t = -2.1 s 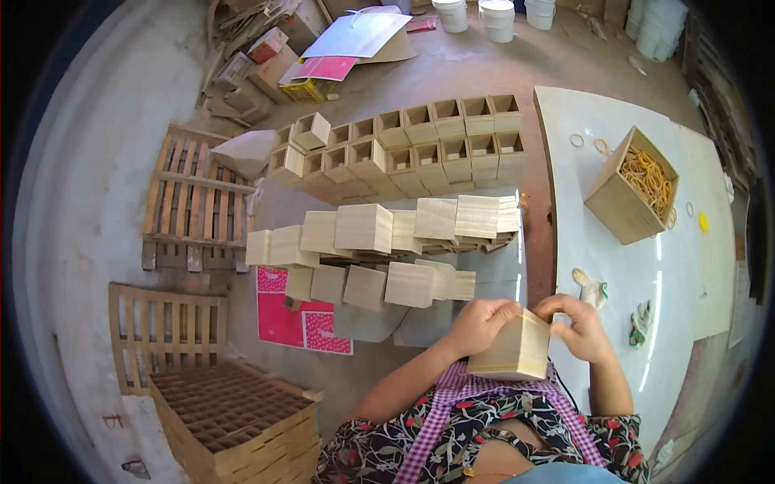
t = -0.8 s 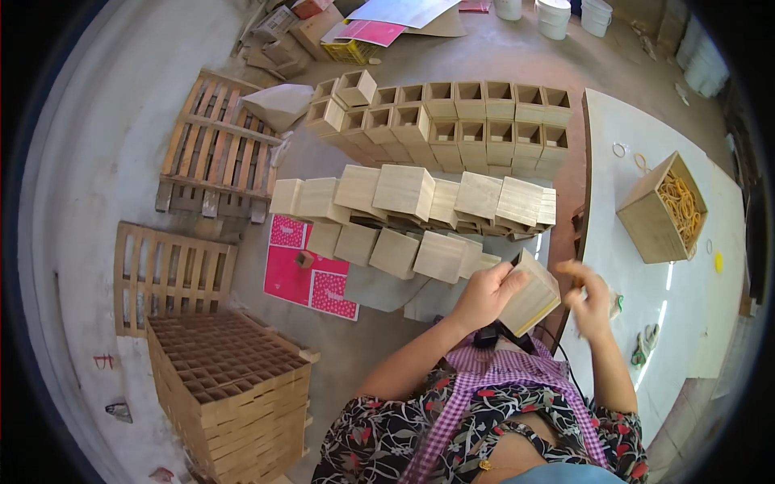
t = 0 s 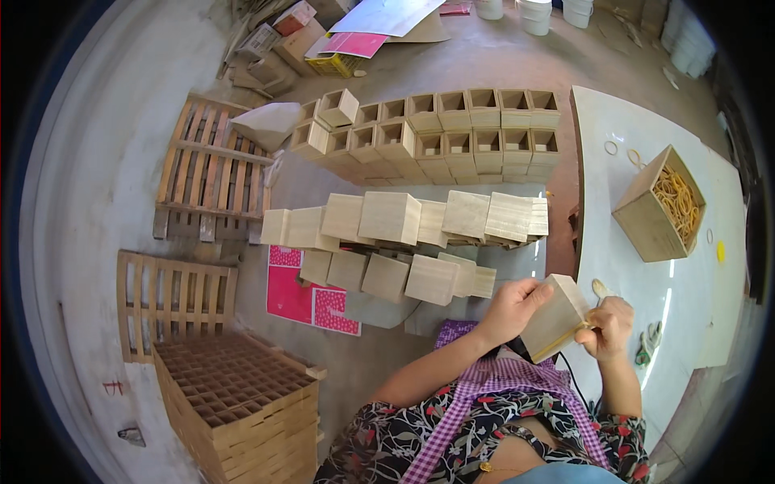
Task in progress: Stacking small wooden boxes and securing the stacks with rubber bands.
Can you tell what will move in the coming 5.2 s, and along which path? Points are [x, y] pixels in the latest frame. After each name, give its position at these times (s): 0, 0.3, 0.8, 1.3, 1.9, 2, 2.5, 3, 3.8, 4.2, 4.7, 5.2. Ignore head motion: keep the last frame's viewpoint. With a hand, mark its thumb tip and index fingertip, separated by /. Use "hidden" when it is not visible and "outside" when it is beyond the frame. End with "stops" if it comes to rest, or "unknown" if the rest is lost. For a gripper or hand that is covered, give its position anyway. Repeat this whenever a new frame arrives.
small wooden box: [553, 317] [483, 225] [452, 207] stops
small wooden box: [513, 106] [513, 106] [513, 106] [515, 109] [547, 226] [544, 291] [548, 336] [535, 350] [544, 325] [534, 311] [528, 316] [531, 287]
left hand: [551, 289]/[550, 301] [449, 208]/[464, 219] [446, 233]/[448, 220] [448, 259]/[459, 235] [508, 299]/[508, 254] [537, 303]/[540, 260] [546, 295]/[535, 310] [533, 304]/[532, 324] [527, 328]/[534, 311] [526, 302]/[534, 306] [532, 284]/[529, 303] [506, 274]/[518, 282]
right hand: [569, 342]/[595, 322] [701, 280]/[703, 269] [608, 163]/[607, 154] [526, 118]/[526, 116] [585, 250]/[579, 232] [570, 293]/[566, 283] [575, 316]/[574, 311] [559, 315]/[561, 316] [590, 274]/[585, 273] [543, 308]/[549, 290] [540, 328]/[552, 315] [628, 301]/[633, 298]

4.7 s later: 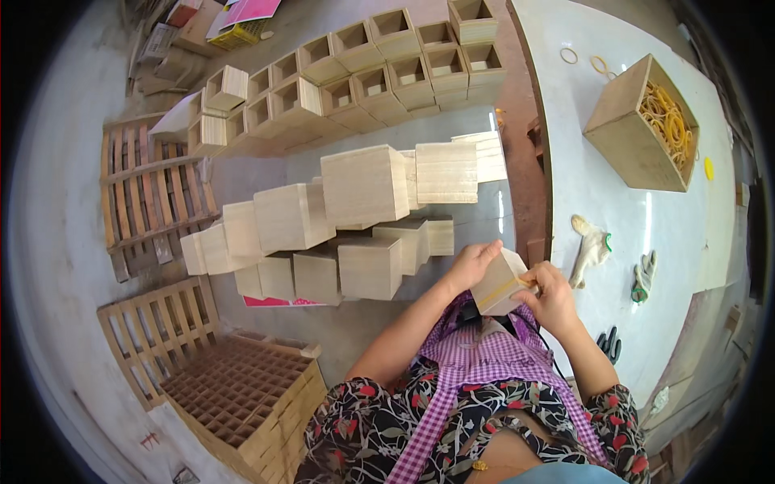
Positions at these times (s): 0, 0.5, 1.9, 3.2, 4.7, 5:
small wooden box: [499, 283] [499, 230] hidden [468, 236] hidden hidden
small wooden box: [472, 19] [472, 19] [552, 172] [499, 279] [474, 232] [474, 232]
left hand: [498, 240]/[498, 259] [466, 221]/[482, 225] [513, 240]/[502, 194] [491, 239]/[488, 253] [460, 266]/[461, 264] [424, 290]/[422, 287]
right hand: [516, 298]/[529, 279] [626, 271]/[632, 268] [600, 152]/[590, 146] [504, 314]/[520, 288] [675, 118]/[679, 114] [522, 46]/[517, 22]

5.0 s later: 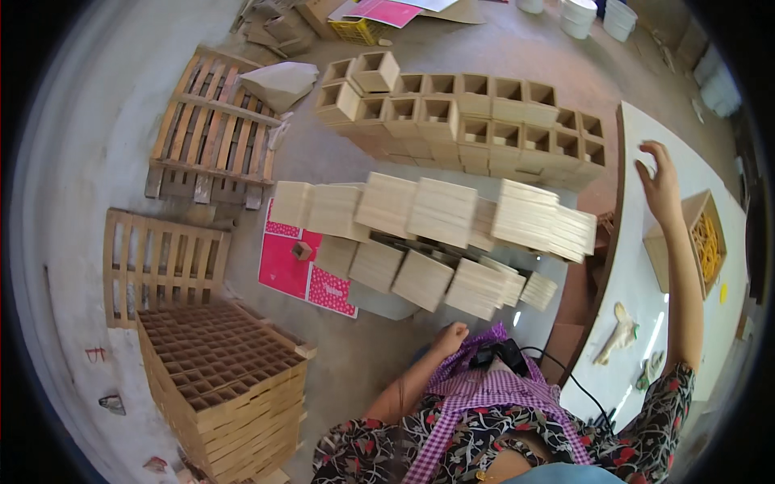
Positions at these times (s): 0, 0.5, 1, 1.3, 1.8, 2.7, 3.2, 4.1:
small wooden box: hidden hidden [369, 88] [408, 61] [634, 338] [582, 381] [545, 374] [542, 381]
small wooden box: hidden hidden [349, 59] [384, 18] [669, 283] [626, 294] [645, 315] [645, 315]
small wooden box: hidden hidden hidden hidden hidden [651, 314] [651, 338] [651, 338]
left hand: [467, 330]/[464, 327] [401, 338]/[400, 333] [405, 335]/[409, 337] [396, 330]/[400, 332] [463, 369]/[469, 360] [591, 378]/[582, 369] [555, 345]/[543, 351] [564, 379]/[556, 360]
right hand: [642, 162]/[645, 145] [343, 86]/[347, 65] [365, 71]/[364, 63] [413, 48]/[419, 33] [663, 337]/[671, 332] [622, 316]/[630, 315] [620, 338]/[632, 325] [563, 347]/[562, 347]

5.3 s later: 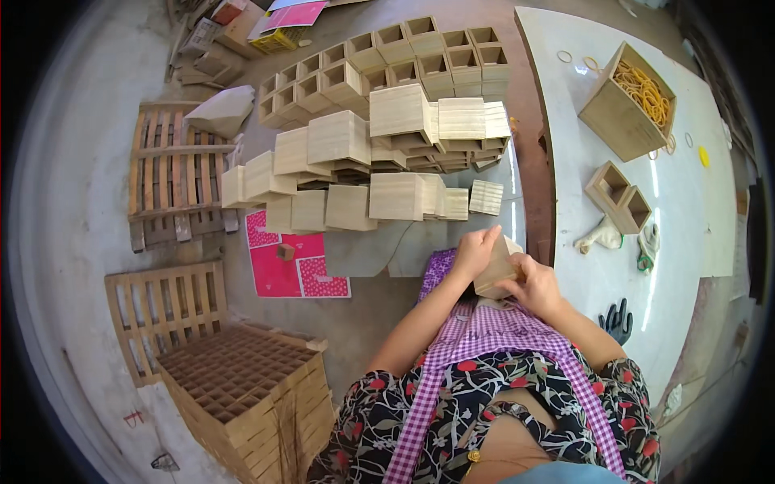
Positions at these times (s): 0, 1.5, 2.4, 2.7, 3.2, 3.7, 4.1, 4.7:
small wooden box: [498, 267] [464, 196] [464, 196] [464, 196] [464, 196] [464, 196] hidden hidden
small wooden box: [608, 185] [543, 273] [512, 249] [508, 252] [507, 252] [501, 245] [465, 195] [454, 193]
left hand: [495, 227]/[488, 244] [559, 242]/[564, 231] [498, 211]/[498, 226] [503, 208]/[503, 225] [510, 214]/[505, 230] [472, 203]/[486, 216] [444, 206]/[454, 198] [438, 215]/[450, 216]
right hand: [503, 282]/[513, 266] [572, 246]/[571, 239] [519, 267]/[529, 246] [526, 265]/[538, 253] [528, 272]/[534, 262] [546, 305]/[559, 297] [649, 66]/[648, 56] [628, 222]/[632, 209]

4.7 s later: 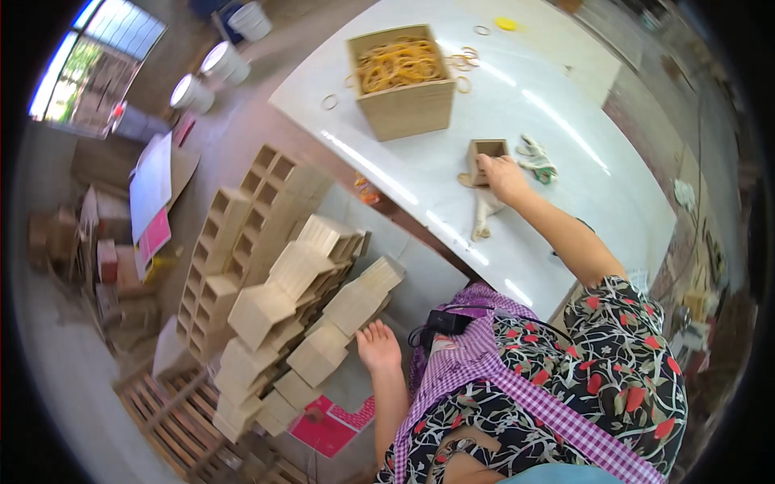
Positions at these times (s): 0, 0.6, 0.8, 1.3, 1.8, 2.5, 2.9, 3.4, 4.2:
small wooden box: [488, 162] [453, 332] [455, 335] [434, 334] [421, 331] [376, 322] [344, 323] [334, 341] [324, 364]
left hand: [355, 331]/[365, 320] [433, 299]/[421, 276] [441, 307]/[419, 276] [405, 329]/[403, 340] [405, 307]/[406, 327] [333, 343]/[358, 314] [339, 346]/[340, 329] [354, 355]/[355, 341] [384, 385]/[397, 381]
right hand: [489, 174]/[482, 161] [437, 312]/[428, 302] [444, 295]/[436, 287] [441, 253]/[438, 260] [445, 343]/[440, 326] [444, 228]/[451, 216] [408, 54]/[409, 45] [291, 185]/[272, 179] [219, 215]/[212, 212]

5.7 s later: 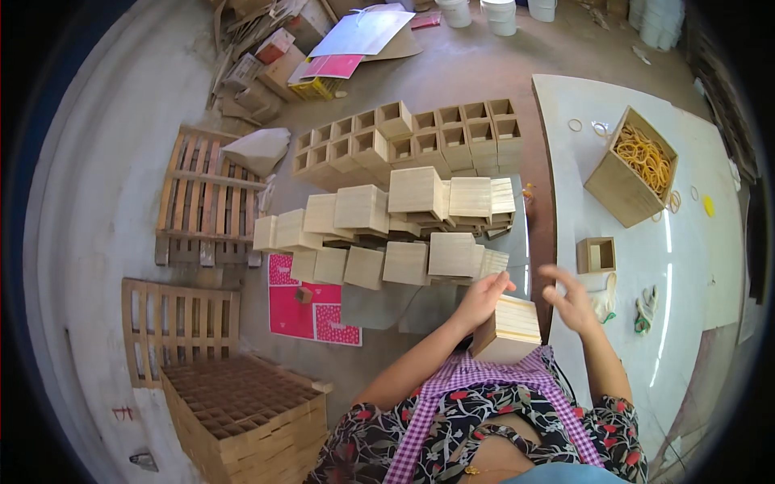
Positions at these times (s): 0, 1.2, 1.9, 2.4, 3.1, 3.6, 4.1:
small wooden box: [506, 330] [500, 311] [431, 262] [292, 286] [293, 270] stops
small wooden box: [596, 255] [596, 255] [596, 255] [596, 255] [587, 263] [485, 336] [500, 332]
yellow rubber band: hidden hidden hidden hidden hidden [492, 310] [500, 287]
left hand: [507, 275]/[513, 290] [492, 279]/[491, 292] [380, 250]/[402, 262] [267, 303]/[278, 289] [296, 292]/[281, 290] [481, 303]/[481, 316] [485, 297]/[499, 289]
right hand: [544, 298]/[549, 275] [523, 308]/[523, 299] [564, 346]/[573, 352] [641, 186]/[639, 170] [603, 270]/[603, 259] [500, 326]/[501, 310] [517, 275]/[515, 282]

